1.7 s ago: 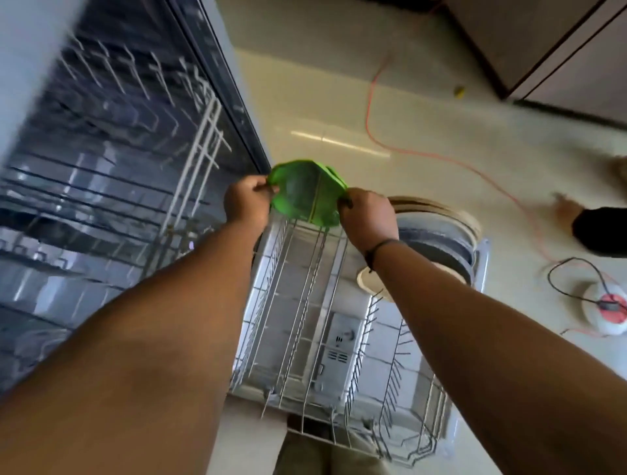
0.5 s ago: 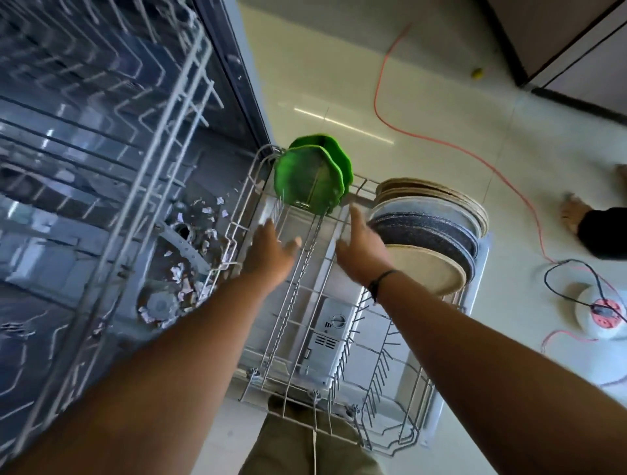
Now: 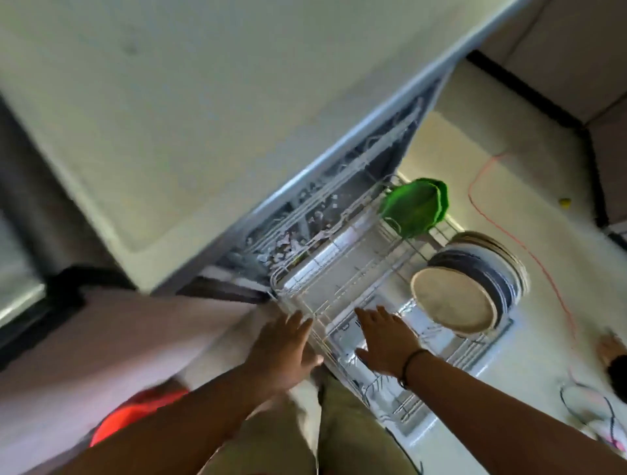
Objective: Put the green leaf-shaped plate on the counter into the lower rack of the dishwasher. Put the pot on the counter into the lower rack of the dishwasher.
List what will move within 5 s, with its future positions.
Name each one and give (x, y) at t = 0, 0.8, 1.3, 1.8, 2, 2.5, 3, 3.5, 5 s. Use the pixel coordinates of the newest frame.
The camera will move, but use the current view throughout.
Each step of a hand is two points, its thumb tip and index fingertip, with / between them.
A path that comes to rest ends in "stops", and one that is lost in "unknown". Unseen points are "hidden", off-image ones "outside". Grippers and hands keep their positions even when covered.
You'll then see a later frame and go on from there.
blue saucepan with black handle: hidden outside outside outside outside hidden hidden hidden (432, 356)
left hand: (322, 353)/(310, 312) outside outside outside outside unknown
right hand: (354, 345)/(357, 302) outside unknown

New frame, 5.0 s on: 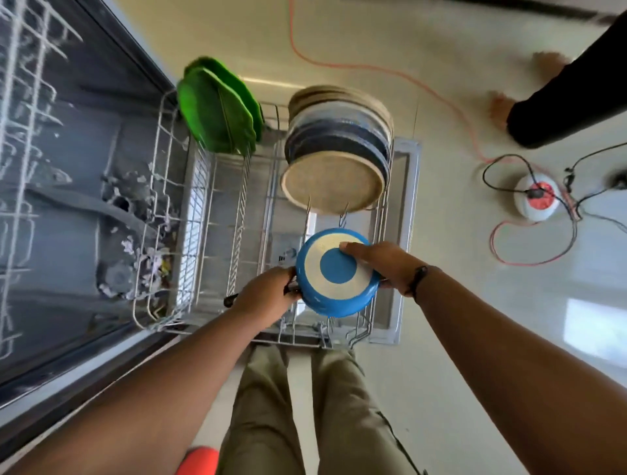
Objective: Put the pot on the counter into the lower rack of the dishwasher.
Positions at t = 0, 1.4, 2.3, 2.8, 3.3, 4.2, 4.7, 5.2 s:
blue saucepan with black handle: (338, 271) (331, 266) (325, 270) (322, 275) stops
left hand: (305, 292)/(306, 279) (307, 300)/(296, 285) (284, 317)/(263, 296) outside/(174, 415) outside unknown
right hand: (339, 247)/(349, 259) (332, 253)/(340, 237) (334, 293)/(342, 259) (294, 380)/(269, 323) outside unknown

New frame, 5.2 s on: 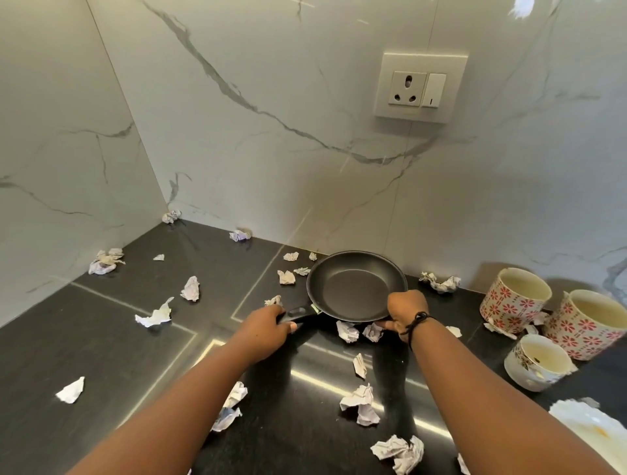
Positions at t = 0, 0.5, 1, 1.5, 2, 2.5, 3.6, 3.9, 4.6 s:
blue frying pan with black handle: (357, 286) (391, 263) (550, 452) hidden hidden hidden outside outside outside
left hand: (294, 322)/(286, 312) (326, 347)/(323, 364) (408, 438)/(406, 419) unknown
right hand: (390, 300)/(391, 300) (340, 312)/(339, 318) outside unknown

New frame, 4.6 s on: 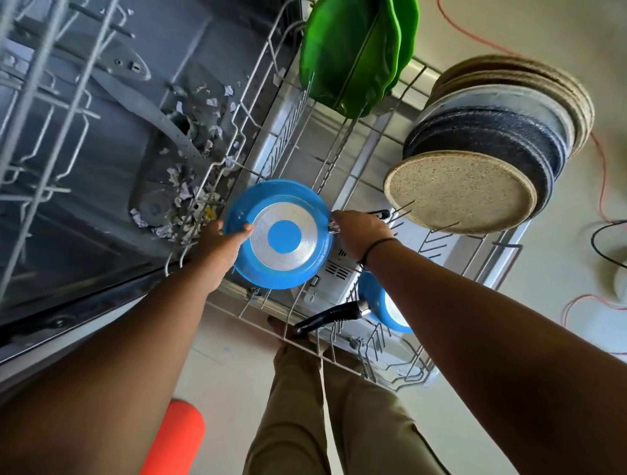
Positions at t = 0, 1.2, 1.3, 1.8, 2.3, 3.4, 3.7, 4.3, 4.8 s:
lower dishwasher rack: (348, 196) (348, 196) (348, 196) (348, 196) (348, 196) (337, 203) (282, 177) (201, 130) (170, 127)
left hand: (251, 223)/(241, 224) (310, 390)/(268, 354) (327, 417)/(285, 378) outside outside (407, 368)/(418, 343) (335, 341)/(349, 308) (212, 254)/(235, 238) (190, 226)/(192, 225)
right hand: (345, 227)/(331, 214) (395, 340)/(364, 308) (409, 346)/(375, 315) (553, 437)/(509, 393) outside/(607, 337) (526, 226)/(508, 216) (451, 184)/(442, 179) (322, 129)/(317, 126) (272, 114)/(266, 114)

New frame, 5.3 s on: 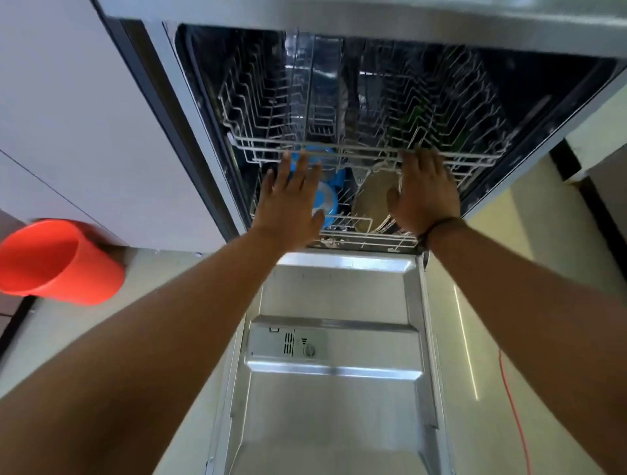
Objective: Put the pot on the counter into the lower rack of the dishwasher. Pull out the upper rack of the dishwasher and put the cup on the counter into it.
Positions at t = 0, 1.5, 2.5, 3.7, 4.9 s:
upper dishwasher rack: (358, 108) (373, 240) (356, 255) stops
left hand: (323, 207)/(314, 157) (324, 458)/(299, 362) outside outside outside
right hand: (394, 187)/(406, 146) (464, 389)/(449, 368) (95, 266)/(170, 213) outside unknown

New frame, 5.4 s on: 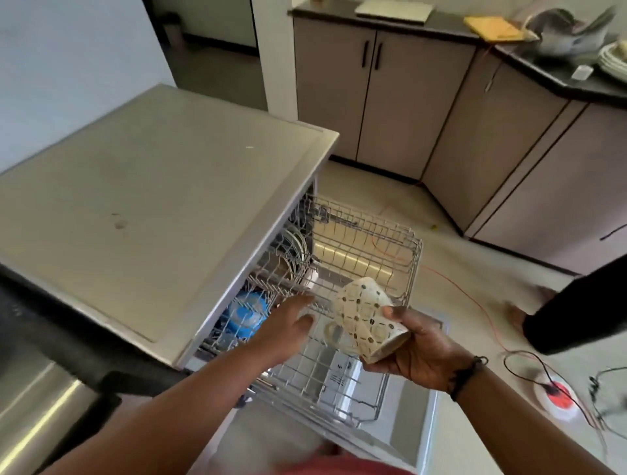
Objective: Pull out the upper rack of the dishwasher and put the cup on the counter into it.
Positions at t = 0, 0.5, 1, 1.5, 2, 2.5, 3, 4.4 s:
cream mug with dark lattice pattern: (370, 318) (351, 358) (330, 369) (330, 373) (338, 383) stops
cream mug with red flowers: outside outside outside outside outside outside outside (247, 287)
left hand: (313, 311)/(316, 293) (330, 337)/(334, 355) (305, 368)/(303, 359) (297, 369)/(293, 354) (299, 360)/(291, 344) (60, 386)/(76, 361) outside (177, 411)/(198, 374)
right hand: (381, 322)/(360, 315) (334, 348)/(366, 339) (321, 382)/(340, 349) (313, 380)/(340, 353) (332, 325)/(357, 299) (122, 309)/(141, 261) outside (236, 307)/(246, 259)

